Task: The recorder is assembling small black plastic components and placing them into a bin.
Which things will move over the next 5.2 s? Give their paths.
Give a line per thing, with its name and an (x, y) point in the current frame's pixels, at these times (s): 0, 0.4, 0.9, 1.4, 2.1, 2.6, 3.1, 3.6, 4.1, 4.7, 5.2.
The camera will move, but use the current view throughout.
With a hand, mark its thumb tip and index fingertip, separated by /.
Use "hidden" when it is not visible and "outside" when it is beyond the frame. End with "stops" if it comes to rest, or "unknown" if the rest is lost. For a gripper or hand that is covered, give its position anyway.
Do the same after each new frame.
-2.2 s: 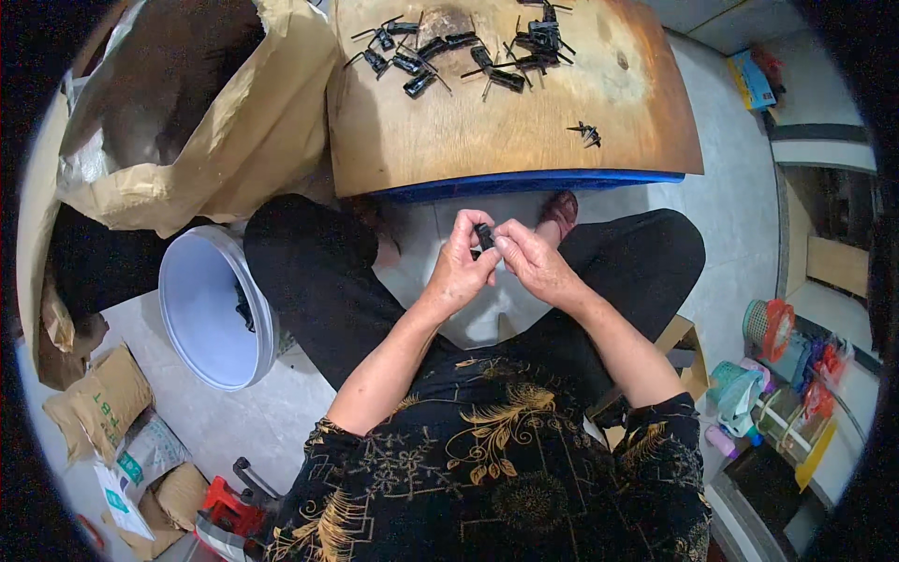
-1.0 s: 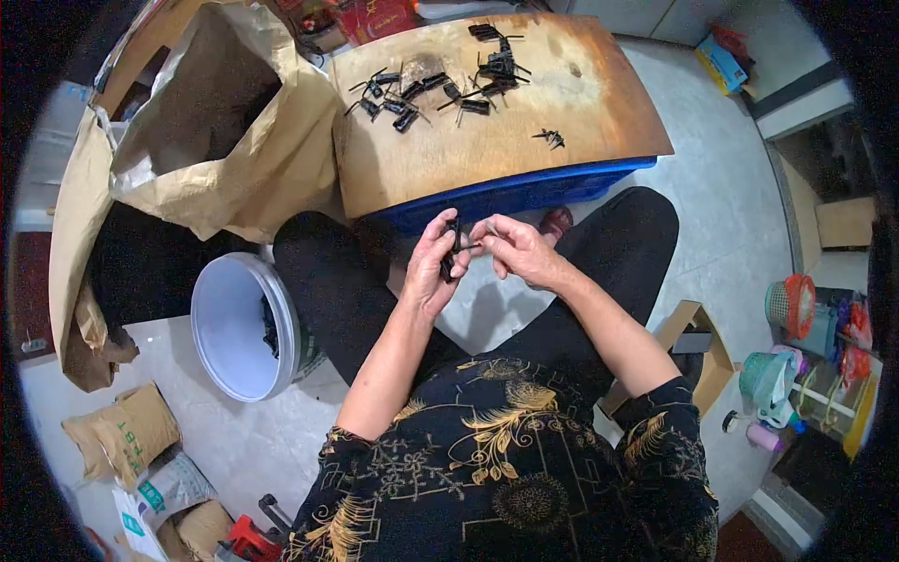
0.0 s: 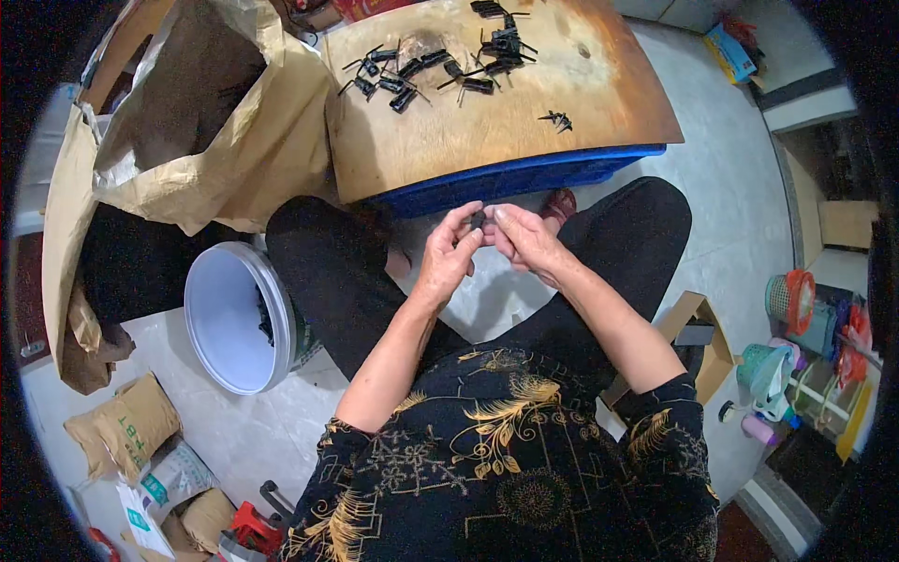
black plastic component: (476, 221) (476, 218) (476, 221) (461, 246) (463, 252) (459, 277) (456, 276) (465, 245) (460, 250) (454, 255) (466, 274)
black plastic component: (478, 86) (478, 86) (478, 86) (478, 86) (468, 109) (486, 241) (463, 233) (474, 229) (471, 232) (455, 213) (488, 234)
left hand: (481, 235)/(481, 211) (479, 229)/(478, 204) (479, 229)/(477, 203) (461, 212)/(458, 195) (453, 206)/(465, 221) (466, 218)/(499, 220) (478, 233)/(470, 213) (489, 242)/(478, 218) (482, 241)/(472, 221) (455, 211)/(453, 191) (486, 234)/(493, 214)
right hand: (493, 216)/(484, 222) (484, 219)/(475, 212) (481, 221)/(474, 214) (485, 122)/(491, 103) (471, 117)/(471, 118) (515, 239)/(490, 221) (506, 234)/(501, 219) (490, 235)/(492, 241) (484, 236)/(486, 238) (489, 216)/(488, 218) (493, 227)/(492, 227)

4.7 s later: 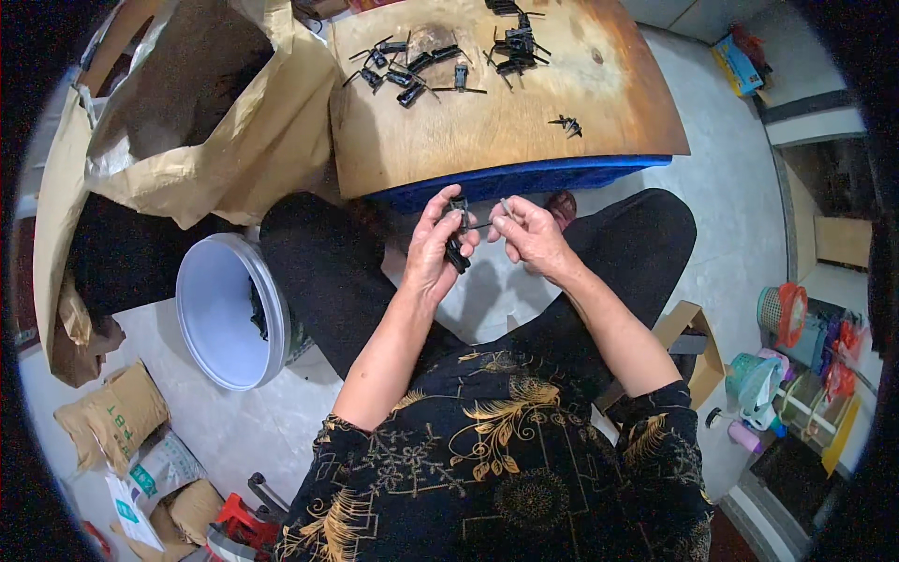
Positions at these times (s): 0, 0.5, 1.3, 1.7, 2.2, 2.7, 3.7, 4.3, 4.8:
black plastic component: (457, 257) (468, 276) (464, 240) (465, 241) hidden hidden hidden hidden hidden
black plastic component: (459, 215) (492, 236) (487, 217) (485, 216) (418, 197) hidden hidden hidden hidden
black plastic component: (461, 76) (461, 76) (461, 76) (461, 76) (461, 76) (472, 78) (475, 203) (479, 211) (467, 212)
left hand: (460, 213)/(458, 191) (490, 238)/(497, 217) (485, 231)/(486, 208) (483, 231)/(482, 207) (421, 207)/(416, 187) (225, 303)/(209, 293) (481, 215)/(473, 196) (486, 224)/(483, 204) (471, 218)/(472, 197)
right hand: (493, 219)/(492, 221) (497, 230)/(496, 230) (494, 222)/(480, 217) (489, 222)/(478, 218) (474, 170)/(469, 162) (485, 95)/(490, 90) (502, 226)/(497, 214) (487, 215)/(478, 203) (475, 209)/(466, 206)

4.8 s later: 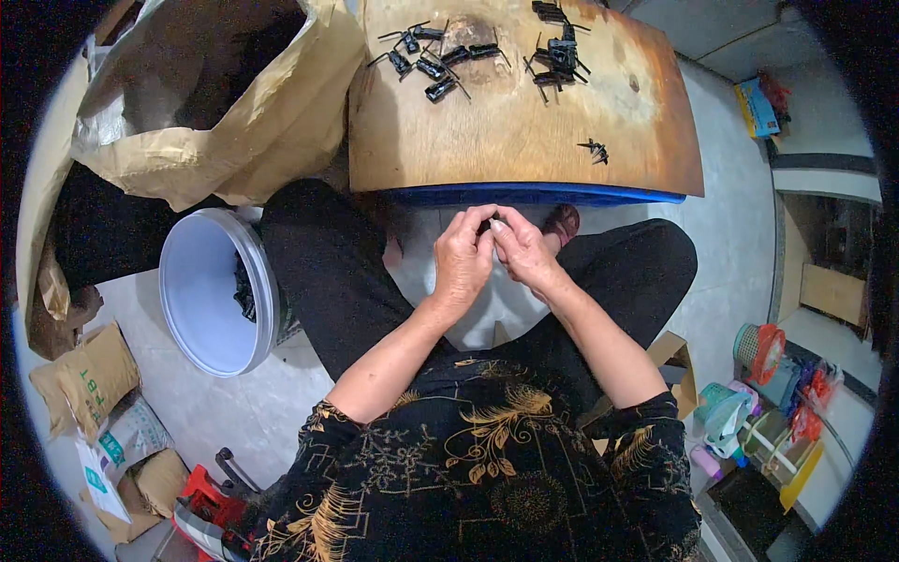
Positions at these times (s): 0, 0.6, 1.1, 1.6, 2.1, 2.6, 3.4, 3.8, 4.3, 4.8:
black plastic component: (487, 223) (486, 218) (507, 242) (492, 232) (489, 233) (482, 236) (475, 264) (475, 274) hidden hidden
black plastic component: (546, 79) (546, 79) (546, 79) (546, 79) (546, 79) (546, 79) (491, 207) (489, 225) (494, 233) (489, 235)
left hand: (489, 229)/(493, 208) (482, 219)/(484, 195) (511, 256)/(515, 223) (502, 243)/(501, 222) (497, 244)/(494, 229) (483, 206)/(484, 212) (502, 224)/(494, 193) (505, 236)/(492, 211) (509, 249)/(498, 227) (500, 248)/(491, 225)
right hand: (494, 220)/(483, 214) (517, 222)/(512, 223) (512, 241)/(514, 242) (506, 236)/(503, 249) (499, 240)/(499, 248) (536, 123)/(553, 116) (517, 233)/(517, 224) (521, 246)/(520, 237) (510, 240)/(509, 244) (501, 237)/(502, 241)

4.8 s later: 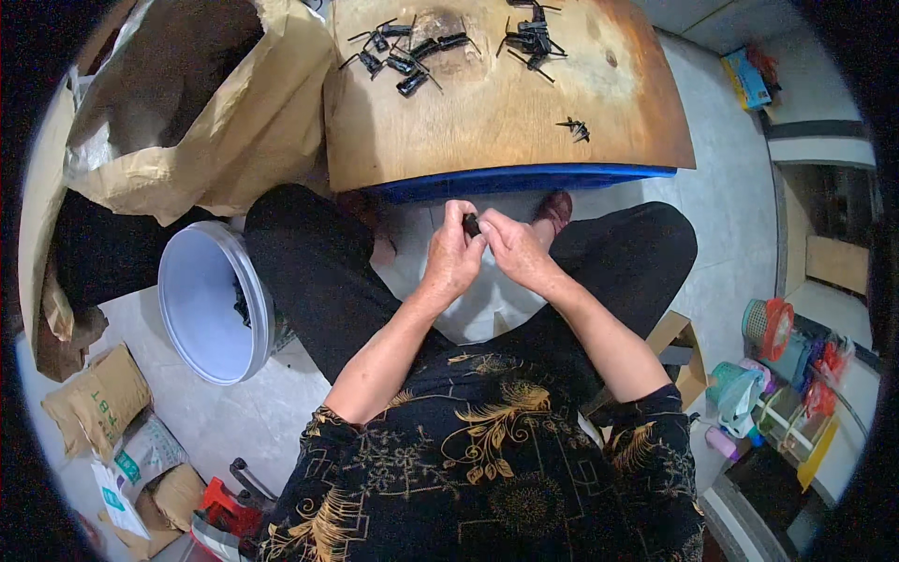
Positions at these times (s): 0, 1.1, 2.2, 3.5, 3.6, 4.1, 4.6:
black plastic component: (471, 225) (492, 238) (484, 214) (463, 255) (462, 259) (459, 236) (464, 236)
black plastic component: (537, 59) (537, 59) (537, 59) (472, 201) (480, 212) (481, 223) (480, 227)
left hand: (483, 238)/(472, 215) (491, 237)/(503, 214) (486, 230)/(486, 203) (475, 212)/(478, 192) (480, 222)/(484, 201) (489, 234)/(482, 207) (493, 237)/(481, 212)
right hand: (483, 226)/(486, 230) (494, 225)/(492, 224) (487, 219)/(478, 207) (503, 224)/(503, 216) (504, 238)/(504, 231) (498, 253)/(491, 236) (501, 228)/(494, 238)

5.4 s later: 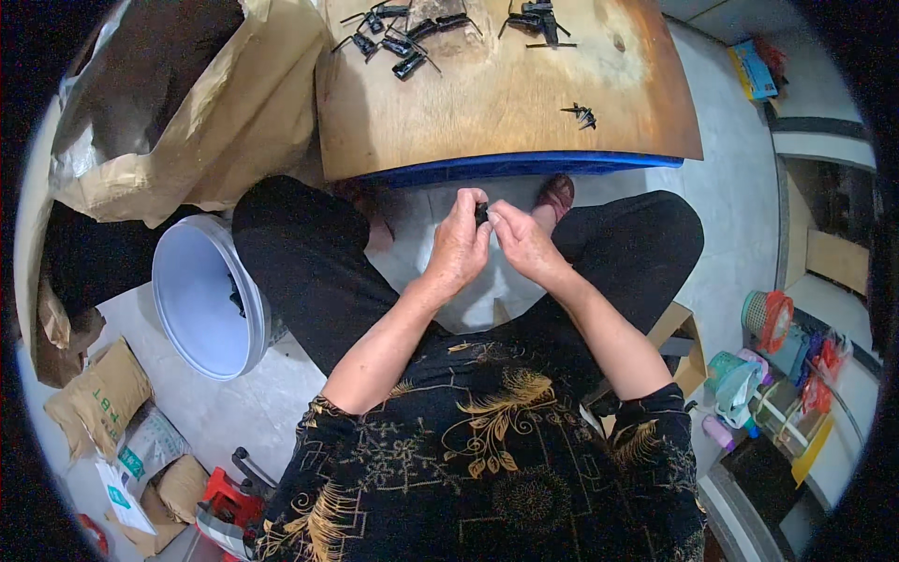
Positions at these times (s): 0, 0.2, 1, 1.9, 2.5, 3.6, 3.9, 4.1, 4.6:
black plastic component: hidden hidden (467, 259) (463, 223) hidden hidden hidden hidden hidden
black plastic component: (480, 214) (474, 209) (495, 234) (488, 210) (484, 198) hidden hidden hidden hidden
black plastic component: (549, 30) (549, 30) (549, 30) (549, 30) (549, 30) (553, 46) (511, 91) (492, 181) (484, 214)
left hand: (487, 225)/(480, 200) (485, 210)/(475, 190) (490, 226)/(503, 204) (483, 220)/(483, 197) (483, 215)/(486, 190) (216, 277)/(199, 263) (421, 213)/(388, 156) (507, 215)/(486, 154) (493, 223)/(483, 203)
right hand: (491, 218)/(492, 222) (490, 210)/(490, 212) (502, 216)/(498, 213) (499, 209)/(485, 204) (489, 209)/(478, 200) (556, 58)/(569, 61) (521, 108)/(520, 122) (500, 189)/(493, 185) (502, 216)/(496, 211)

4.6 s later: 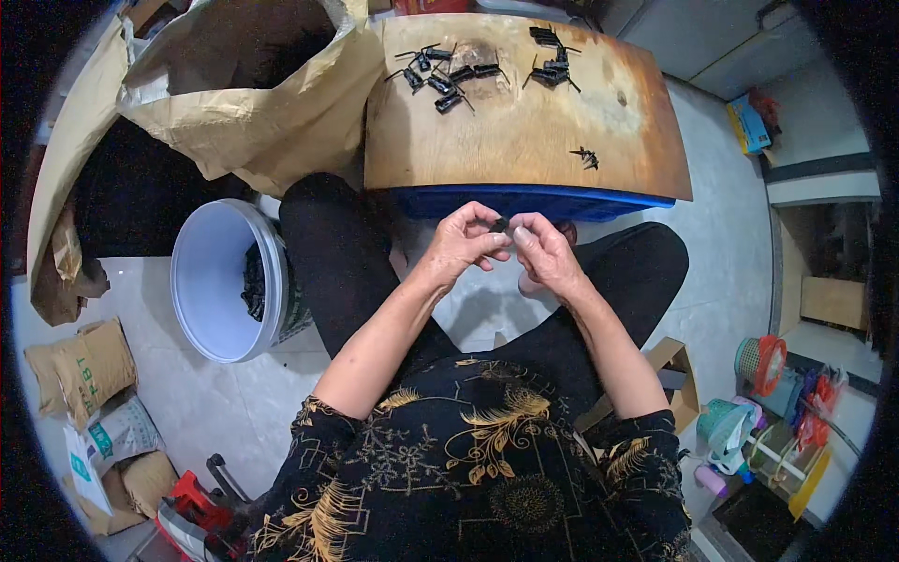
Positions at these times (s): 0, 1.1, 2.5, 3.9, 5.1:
black plastic component: (501, 226) (504, 236) (492, 222) (504, 239) (467, 204)
left hand: (507, 238)/(500, 222) (509, 249)/(505, 231) (496, 231)/(497, 208) (508, 253)/(511, 224) (482, 207)/(477, 205)
right hand: (515, 233)/(509, 231) (508, 233)/(504, 236) (496, 226)/(490, 221) (505, 234)/(504, 242) (532, 143)/(539, 136)

